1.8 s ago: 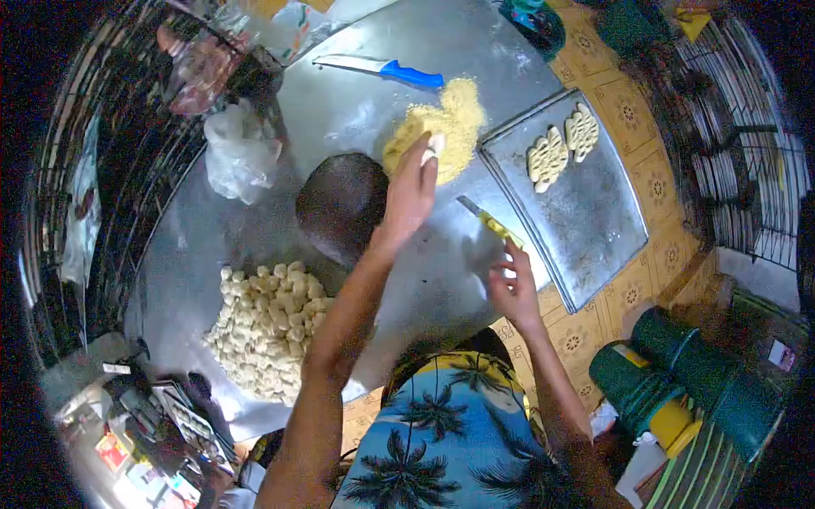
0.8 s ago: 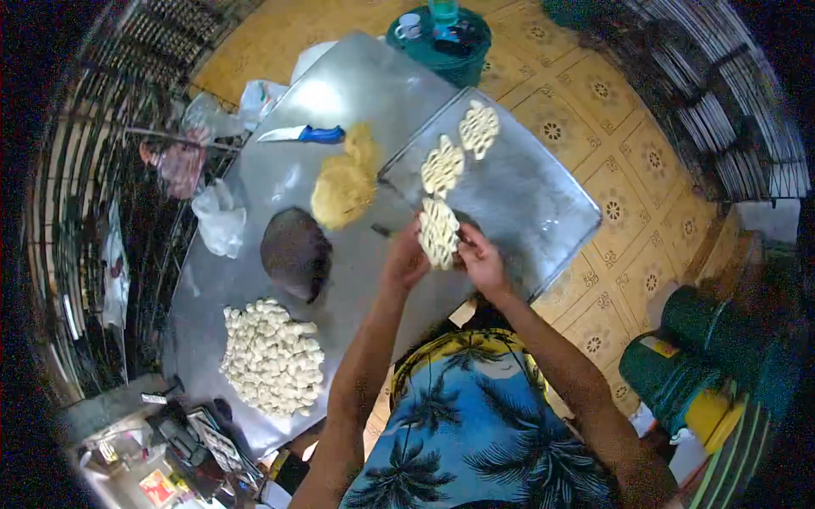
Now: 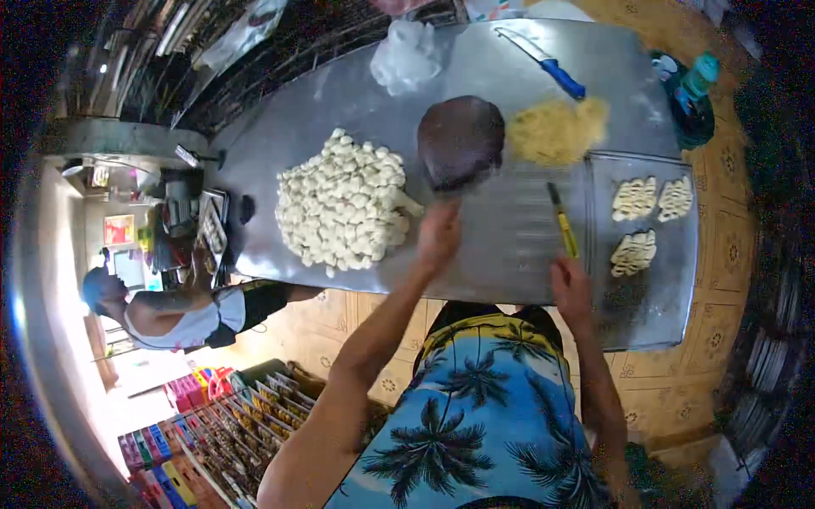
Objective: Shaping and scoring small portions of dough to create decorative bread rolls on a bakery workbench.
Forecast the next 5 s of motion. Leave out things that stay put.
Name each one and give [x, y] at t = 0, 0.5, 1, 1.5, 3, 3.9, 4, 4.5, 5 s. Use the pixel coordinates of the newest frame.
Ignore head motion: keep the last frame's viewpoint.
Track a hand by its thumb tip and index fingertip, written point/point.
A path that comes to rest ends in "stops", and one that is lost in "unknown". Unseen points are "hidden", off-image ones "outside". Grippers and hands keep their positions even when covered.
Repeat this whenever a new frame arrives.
small white dough piece: hidden hidden [427, 244] [460, 247] [481, 250] [472, 257] [471, 261] [451, 228] [453, 230]
small white dough piece: [409, 205] [409, 205] [409, 205] [409, 205] [409, 205] [409, 205] [409, 205] [414, 207] [428, 218]
left hand: [456, 224]/[455, 207] [410, 201]/[406, 186] [429, 251]/[437, 237] [461, 244]/[466, 244] [473, 257]/[474, 240] [474, 265]/[475, 251] [471, 266]/[472, 250] [407, 207]/[410, 191] [435, 241]/[436, 231]
right hand: [554, 269]/[555, 256] [463, 233]/[468, 222] [460, 201]/[462, 190] [486, 243]/[486, 239] [488, 258]/[486, 244] [483, 267]/[479, 251] [483, 272]/[478, 260] [468, 231]/[471, 221] [465, 195]/[467, 183]

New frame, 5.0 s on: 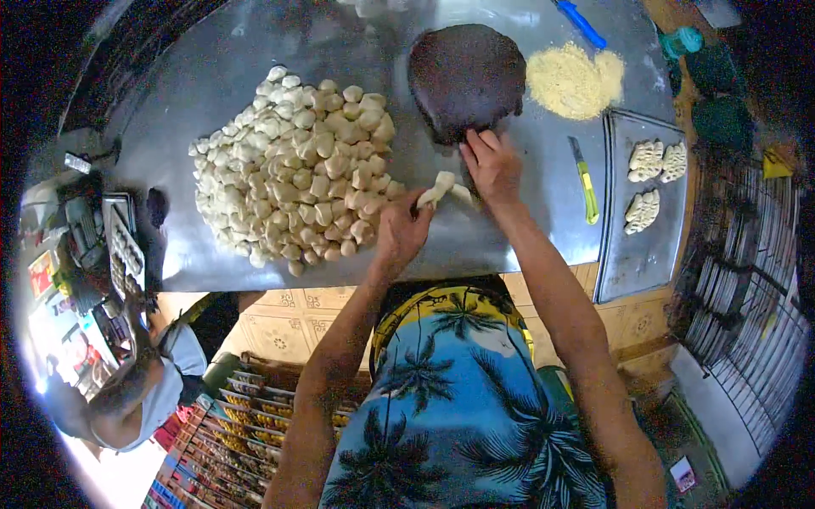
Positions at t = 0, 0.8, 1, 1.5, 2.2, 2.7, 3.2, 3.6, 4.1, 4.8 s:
small white dough piece: [425, 200] [435, 278] [465, 233] [484, 226] [484, 235] [480, 226] [481, 236] [486, 187] [481, 192] [481, 192]
small white dough piece: [442, 185] [449, 215] [449, 215] [449, 215] [449, 215] [449, 215] [449, 215] [452, 203] [445, 223] [447, 187]
left hand: [433, 206]/[428, 192] [441, 284]/[434, 271] [469, 241]/[458, 234] [484, 226]/[479, 219] [473, 235]/[475, 211] [469, 229]/[463, 210] [470, 240]/[466, 225] [436, 190]/[424, 174] [438, 232]/[431, 216] [445, 180]/[430, 168]
right hand: [463, 145]/[467, 131] [423, 182]/[420, 168] [488, 190]/[483, 174] [494, 244]/[488, 224] [487, 230]/[489, 211] [489, 227]/[489, 213] [485, 244]/[482, 229] [488, 201]/[490, 190] [488, 134]/[493, 120] [472, 191]/[469, 183]

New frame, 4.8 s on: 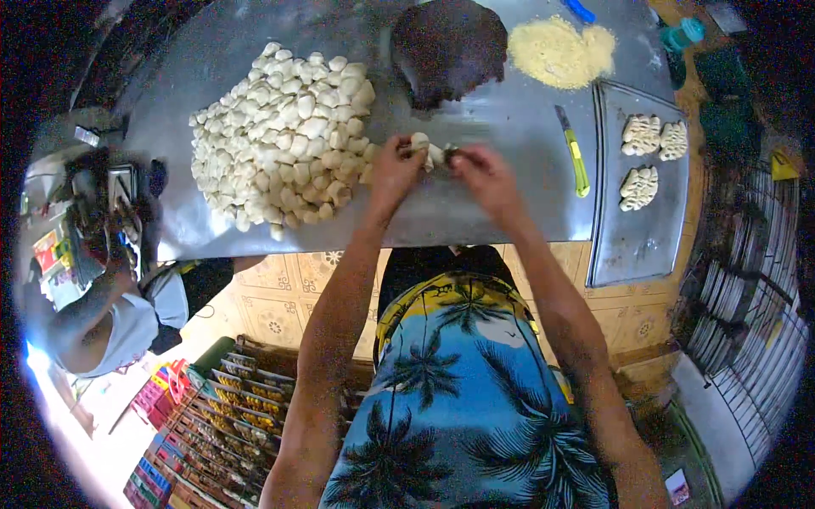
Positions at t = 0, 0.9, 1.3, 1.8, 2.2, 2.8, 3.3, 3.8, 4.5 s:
small white dough piece: [419, 144] [471, 206] [475, 211] [477, 208] [474, 214] [470, 207] [469, 210] [466, 221] [443, 180]
left hand: [427, 147]/[415, 138] [463, 197]/[458, 187] [474, 204]/[470, 194] [468, 201]/[466, 188] [466, 214]/[467, 194] [463, 208]/[462, 188] [463, 214]/[462, 196] [456, 224]/[456, 207] [369, 195]/[357, 176]
right hand: [454, 158]/[453, 152] [495, 221]/[494, 204] [487, 227]/[484, 203] [489, 200]/[486, 185] [469, 216]/[474, 200] [477, 208]/[477, 194] [483, 219]/[475, 196] [477, 226]/[478, 211] [461, 195]/[470, 181]

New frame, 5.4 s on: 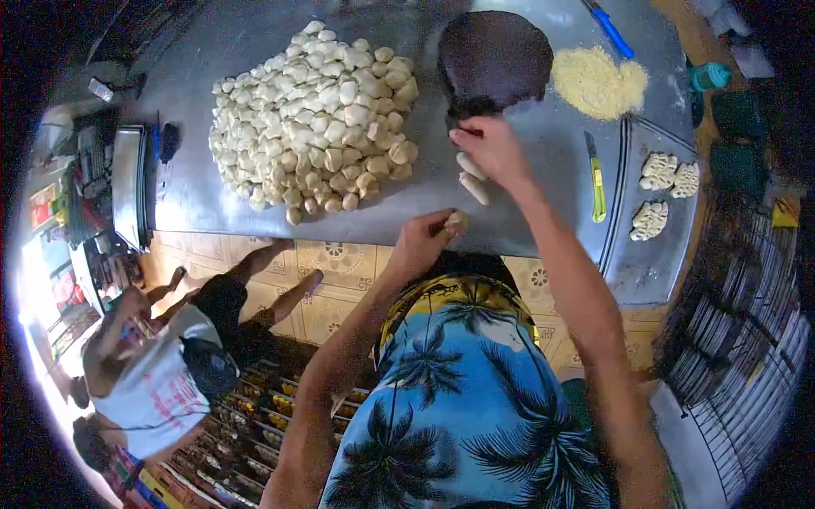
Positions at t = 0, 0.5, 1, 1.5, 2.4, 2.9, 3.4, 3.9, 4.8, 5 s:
small white dough piece: [455, 223] [471, 211] [466, 216] [479, 218] [470, 214] [494, 197] [492, 177] [493, 181] [493, 187] [493, 187]
small white dough piece: hidden hidden hidden hidden hidden hidden [412, 146] [448, 226] [475, 212] [470, 217]
left hand: [457, 229]/[455, 217] [474, 216]/[468, 205] [462, 221]/[465, 197] [467, 217]/[470, 196] [461, 222]/[464, 206] [470, 208]/[477, 188] [411, 155]/[405, 141] [455, 231]/[449, 218] [467, 219]/[465, 199] [466, 225]/[467, 200]
right hand: [459, 130]/[462, 130] [481, 242]/[480, 216] [481, 221]/[477, 206] [486, 214]/[478, 199] [491, 225]/[482, 208] [499, 215]/[503, 202] [489, 177]/[493, 167] [450, 115]/[456, 105] [482, 227]/[484, 208] [479, 220]/[482, 206]

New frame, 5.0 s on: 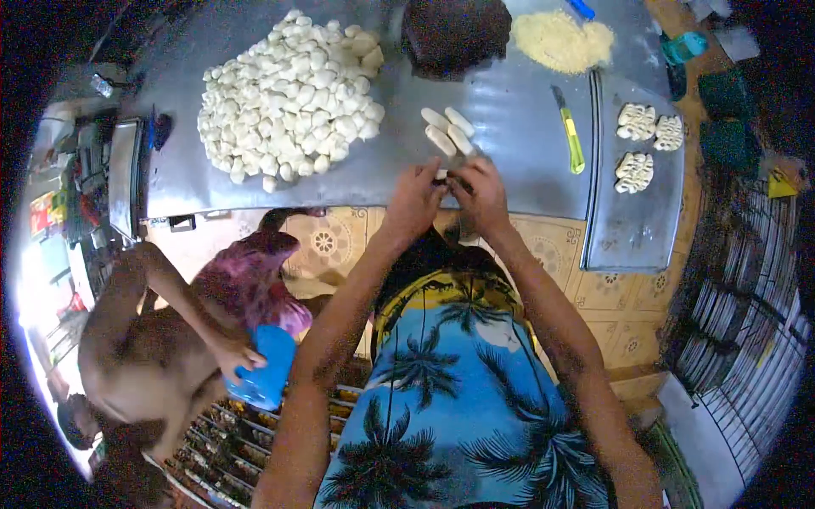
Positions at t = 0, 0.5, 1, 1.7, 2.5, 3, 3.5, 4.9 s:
small white dough piece: [442, 176] [443, 174] [444, 177] [448, 183] [443, 159] stops
small white dough piece: hidden hidden hidden hidden hidden [403, 168] [434, 183] [427, 188]
left hand: [439, 186]/[439, 160] [436, 182]/[437, 164] [439, 189]/[440, 171] [439, 191]/[441, 176] [375, 141]/[375, 127] [410, 182]/[408, 171] [431, 190]/[429, 185] [423, 191]/[422, 171]
right hand: [453, 180]/[454, 165] [459, 186]/[453, 165] [455, 188]/[455, 170] [460, 199]/[458, 180] [460, 166]/[464, 156] [461, 79]/[468, 69] [467, 152]/[467, 154] [436, 194]/[434, 176]

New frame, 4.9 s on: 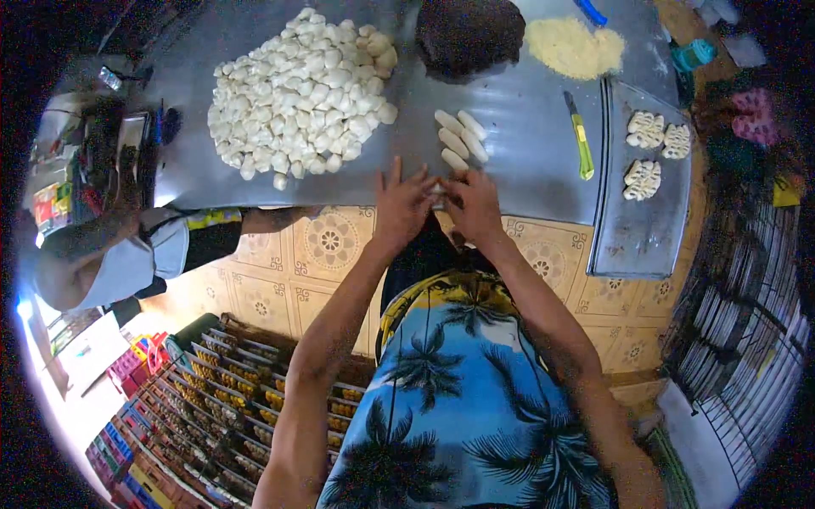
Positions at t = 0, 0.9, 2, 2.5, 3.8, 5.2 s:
yellow-handled knife: [579, 135] [579, 135] [578, 127] [491, 193] [481, 194] [478, 213]
small white dough piece: [438, 190] [437, 193] [478, 169] [478, 169] hidden hidden
left hand: [433, 193]/[433, 173] [429, 201]/[432, 183] [470, 165]/[466, 129] [469, 156]/[469, 124] [471, 154]/[472, 128] [455, 153]/[455, 126]
right hand: [447, 196]/[445, 178] [448, 204]/[447, 185] [579, 139]/[587, 137] [494, 204]/[500, 191] [482, 181]/[483, 146] [468, 189]/[469, 157]

